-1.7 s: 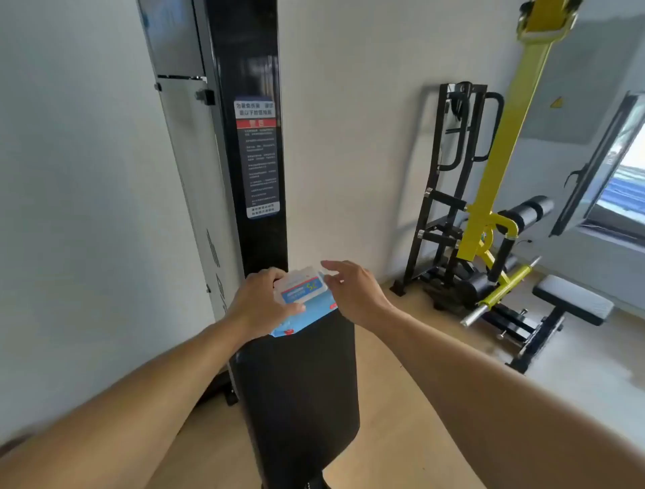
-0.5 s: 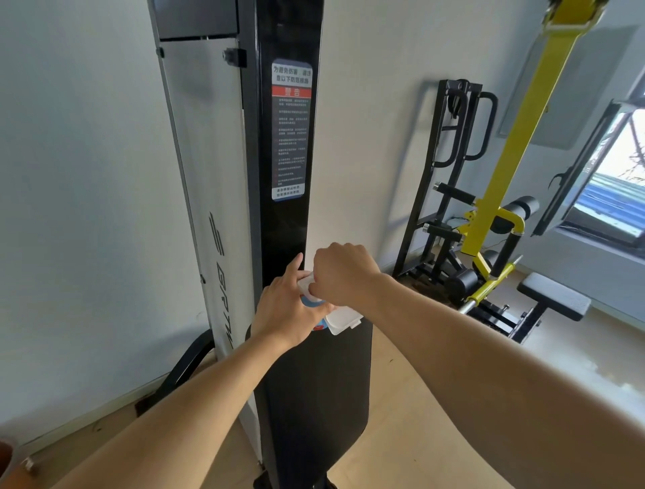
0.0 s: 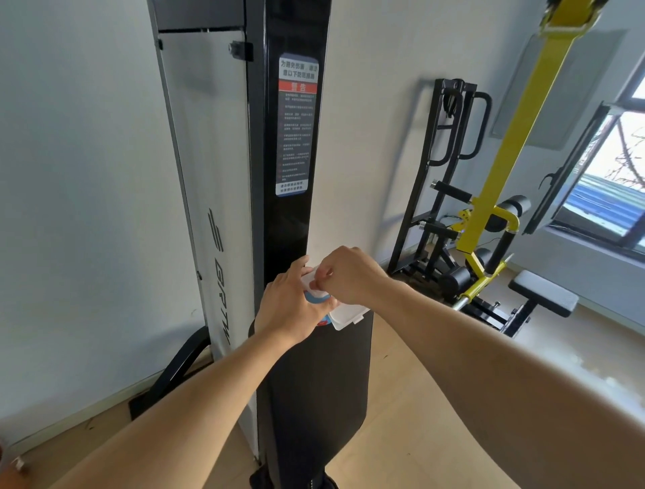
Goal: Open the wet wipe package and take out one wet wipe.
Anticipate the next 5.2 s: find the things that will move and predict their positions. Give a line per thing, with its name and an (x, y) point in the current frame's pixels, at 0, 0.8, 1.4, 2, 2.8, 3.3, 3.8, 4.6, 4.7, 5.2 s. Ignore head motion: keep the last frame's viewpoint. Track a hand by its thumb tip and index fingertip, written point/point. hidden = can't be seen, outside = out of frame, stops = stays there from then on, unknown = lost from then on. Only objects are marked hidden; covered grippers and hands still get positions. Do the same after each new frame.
blue wet wipe package with white flip lid: (324, 303) (322, 308) (335, 294) (329, 300) (334, 296) stops
left hand: (338, 297)/(308, 255) (334, 299)/(308, 258) (339, 296)/(327, 268) (338, 296)/(326, 268) (338, 296)/(317, 262) (339, 296)/(314, 260) (339, 295)/(320, 265) stops
right hand: (314, 277)/(319, 276) (316, 275)/(322, 271) (365, 252)/(359, 258) (317, 281)/(323, 266) (333, 268)/(331, 265) (329, 277)/(327, 267) (336, 263)/(332, 269) (336, 264)/(332, 266) (335, 259)/(333, 264) (341, 237)/(340, 244)

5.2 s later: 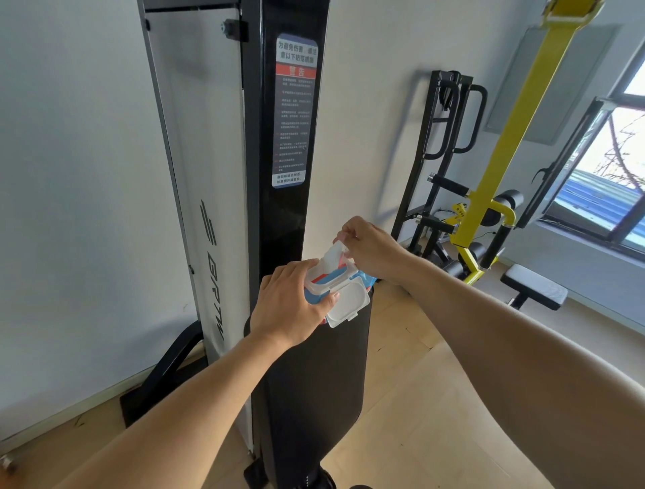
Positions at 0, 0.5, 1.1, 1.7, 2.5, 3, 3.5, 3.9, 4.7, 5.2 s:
white wet wipe: (332, 257) (335, 258) (330, 258) (333, 255) (406, 281) (335, 262) (386, 300) (385, 303) (383, 306) (339, 259)
left hand: (336, 290)/(318, 263) (337, 291)/(323, 261) (337, 293)/(323, 268) (336, 292)/(322, 273) (339, 293)/(321, 266) (341, 296)/(323, 264) (338, 294)/(332, 268) (335, 260)/(327, 266) (333, 254)/(319, 258) (338, 282)/(312, 255)
right hand: (339, 230)/(338, 238) (327, 260)/(329, 255) (334, 246)/(317, 246) (330, 232)/(333, 236) (344, 228)/(355, 230) (320, 269)/(324, 262) (348, 251)/(346, 249) (349, 245)/(348, 245) (332, 245)/(341, 248) (317, 255)/(326, 259)

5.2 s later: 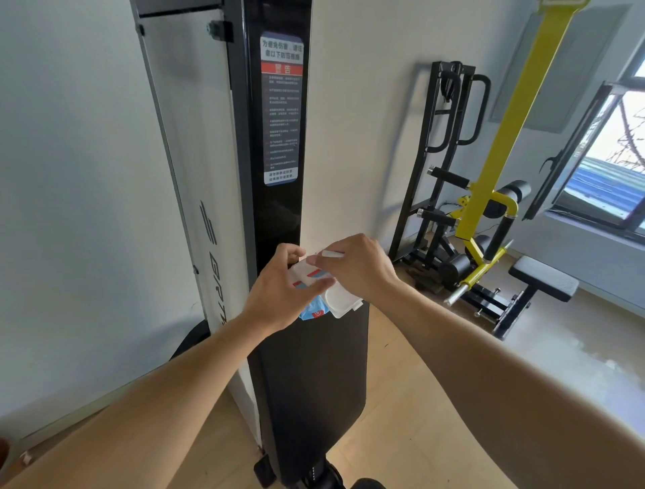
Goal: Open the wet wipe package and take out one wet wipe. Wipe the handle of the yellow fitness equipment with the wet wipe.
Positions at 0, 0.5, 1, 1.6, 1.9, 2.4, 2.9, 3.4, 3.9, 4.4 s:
blue wet wipe package with white flip lid: (322, 289) (329, 285) (309, 271) (309, 271) (309, 271) hidden hidden hidden hidden hidden
white wet wipe: (333, 254) (376, 290) (497, 321) outside outside (578, 314) (540, 235) (517, 224) (505, 224) (517, 219)
left hand: (331, 276)/(306, 251) (331, 267)/(303, 233) (510, 328)/(471, 315) outside outside (555, 299)/(556, 305) (530, 222)/(526, 212) (514, 211)/(512, 199) (515, 205)/(513, 198) (515, 203)/(514, 198)
right hand: (310, 250)/(320, 255) (362, 218)/(344, 233) (515, 264)/(476, 263) outside outside (588, 305)/(571, 308) (544, 233)/(536, 238) (519, 231)/(514, 217) (502, 226)/(502, 221) (521, 217)/(511, 209)

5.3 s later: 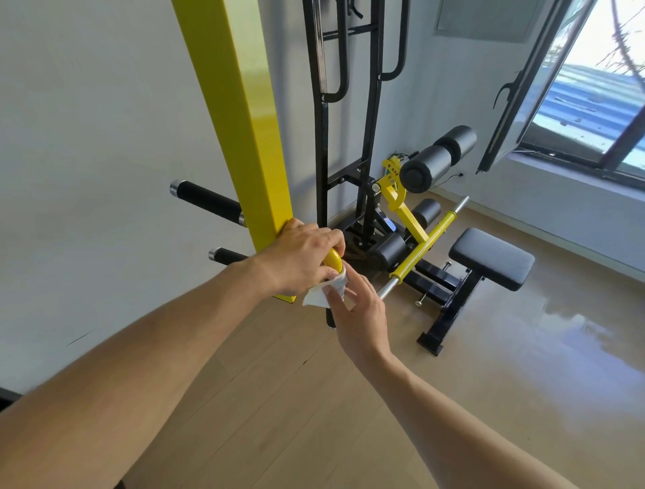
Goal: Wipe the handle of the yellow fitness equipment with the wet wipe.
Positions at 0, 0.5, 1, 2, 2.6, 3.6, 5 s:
white wet wipe: (326, 291) (325, 296) (324, 301) (335, 280) (338, 285) (338, 297) (334, 284)
left hand: (344, 266)/(344, 249) (344, 268)/(344, 251) (342, 267)/(349, 256) (350, 311)/(352, 244) (349, 308)/(358, 237) (351, 308)/(360, 239) (349, 314)/(359, 242)
right hand: (329, 287)/(335, 261) (324, 285)/(324, 276) (320, 293)/(323, 288) (322, 282)/(327, 270) (327, 285)/(331, 273) (330, 295)/(332, 283) (317, 288)/(327, 279)

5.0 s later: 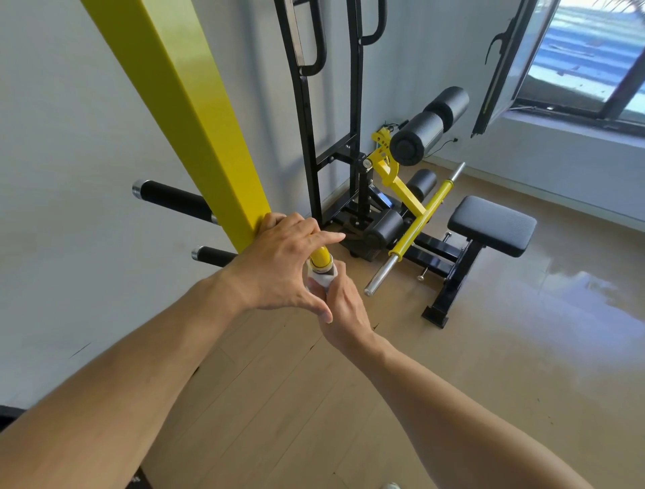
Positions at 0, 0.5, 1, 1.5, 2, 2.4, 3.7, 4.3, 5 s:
white wet wipe: (324, 278) (322, 299) (321, 321) (325, 310) (323, 307) (321, 299) (107, 155) (190, 174) (217, 162)
left hand: (338, 314)/(344, 233) (335, 315)/(342, 232) (335, 317)/(342, 235) (346, 260)/(342, 229) (339, 240)/(341, 225) (336, 241)/(340, 227) (153, 234)/(149, 187) (171, 164)/(177, 150) (190, 152)/(191, 139)
right hand: (306, 284)/(315, 273) (312, 299)/(321, 292) (311, 308)/(319, 304) (316, 307)/(320, 297) (314, 305)/(322, 299) (311, 299)/(319, 290) (130, 165)/(105, 135) (205, 194)/(206, 151) (228, 169)/(242, 164)

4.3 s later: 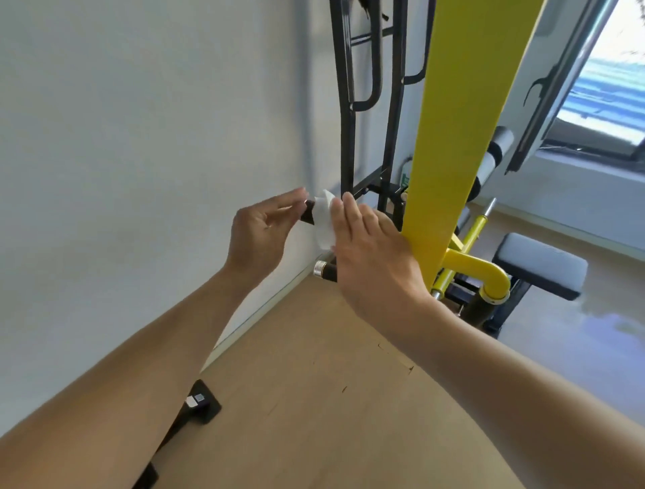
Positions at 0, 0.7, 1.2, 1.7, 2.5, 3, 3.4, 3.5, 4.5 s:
white wet wipe: (324, 219) (342, 205) (325, 207) (322, 233) (353, 240) (354, 236) (347, 230) (333, 224) (331, 232)
left hand: (302, 206)/(304, 190) (314, 192)/(317, 179) (311, 198)/(316, 186) (295, 221)/(300, 204) (293, 214)/(302, 199) (300, 213)/(307, 198) stops
right hand: (339, 241)/(343, 194) (361, 213)/(369, 207) (338, 219)/(355, 209) (313, 243)/(331, 222) (368, 249)/(386, 240) (368, 241)/(385, 239) (343, 237)/(374, 227) (320, 232)/(353, 227) (341, 230)/(358, 232)

